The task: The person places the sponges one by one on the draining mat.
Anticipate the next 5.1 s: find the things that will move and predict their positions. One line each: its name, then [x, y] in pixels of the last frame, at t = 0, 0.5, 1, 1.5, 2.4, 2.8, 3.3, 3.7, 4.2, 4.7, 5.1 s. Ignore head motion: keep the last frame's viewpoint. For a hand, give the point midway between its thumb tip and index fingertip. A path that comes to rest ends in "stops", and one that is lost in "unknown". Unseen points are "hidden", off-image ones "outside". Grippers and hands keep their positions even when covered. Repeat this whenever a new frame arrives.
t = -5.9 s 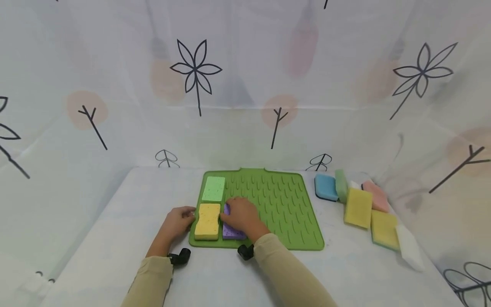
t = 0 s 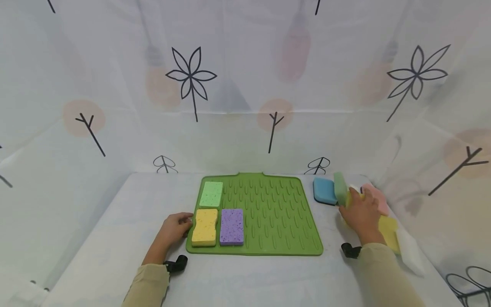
yellow rectangular scouring sponge: [357, 211] [357, 211] [356, 211] [351, 209] [335, 203] [325, 200] [313, 198] [302, 197] [290, 196] [280, 197] [271, 195]
right hand: [354, 197] [356, 199] [357, 200] [353, 199] [338, 190] [327, 187] [314, 185] [303, 183] [291, 182] [280, 184] [271, 183]

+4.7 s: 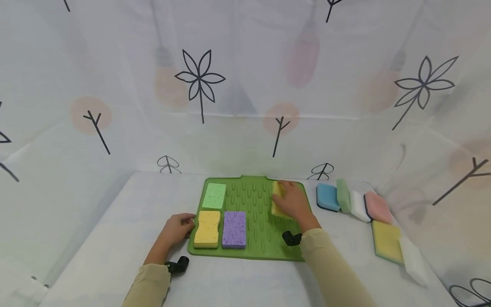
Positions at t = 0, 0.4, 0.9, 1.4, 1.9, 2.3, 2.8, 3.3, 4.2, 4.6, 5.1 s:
yellow rectangular scouring sponge: [284, 200] [276, 198] [266, 196] [256, 192] [248, 193] [243, 194] [239, 195] stops
right hand: [284, 187] [275, 186] [266, 184] [256, 180] [247, 182] [242, 184] [239, 186] [238, 189] [239, 192] [240, 191] [244, 188]

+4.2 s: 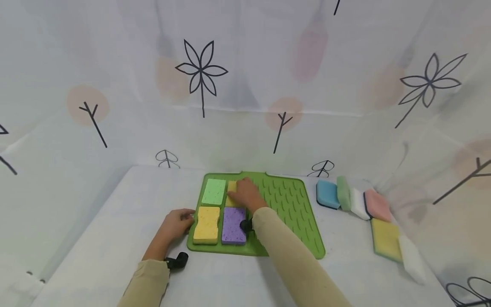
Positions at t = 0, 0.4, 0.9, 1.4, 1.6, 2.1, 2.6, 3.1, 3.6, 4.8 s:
right hand: [239, 189] [240, 187] [245, 185] [254, 185] [260, 183] [275, 178] [288, 177] [299, 176] [314, 178] [342, 183]

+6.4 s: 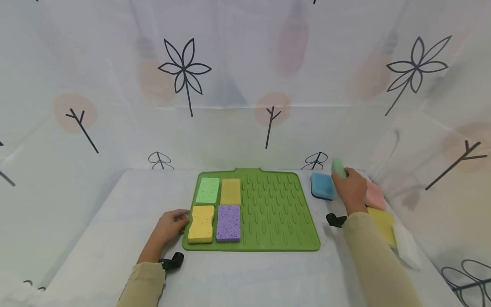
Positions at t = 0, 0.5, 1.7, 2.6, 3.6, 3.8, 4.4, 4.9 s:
sage green sponge: [339, 174] [333, 171] [311, 177] [291, 181] [269, 181] [266, 182] [255, 187] [252, 192]
right hand: [350, 170] [344, 167] [320, 173] [300, 178] [278, 182] [274, 182] [260, 188] [258, 195]

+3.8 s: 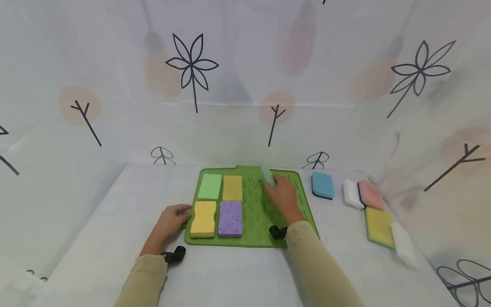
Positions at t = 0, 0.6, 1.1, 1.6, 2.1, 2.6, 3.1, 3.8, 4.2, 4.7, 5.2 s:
sage green sponge: [269, 180] [257, 184] [255, 189] stops
right hand: [276, 180] [263, 186] [260, 192] [258, 192] [258, 191] [261, 189] [272, 186] [291, 180] [301, 177] [309, 178] [317, 179]

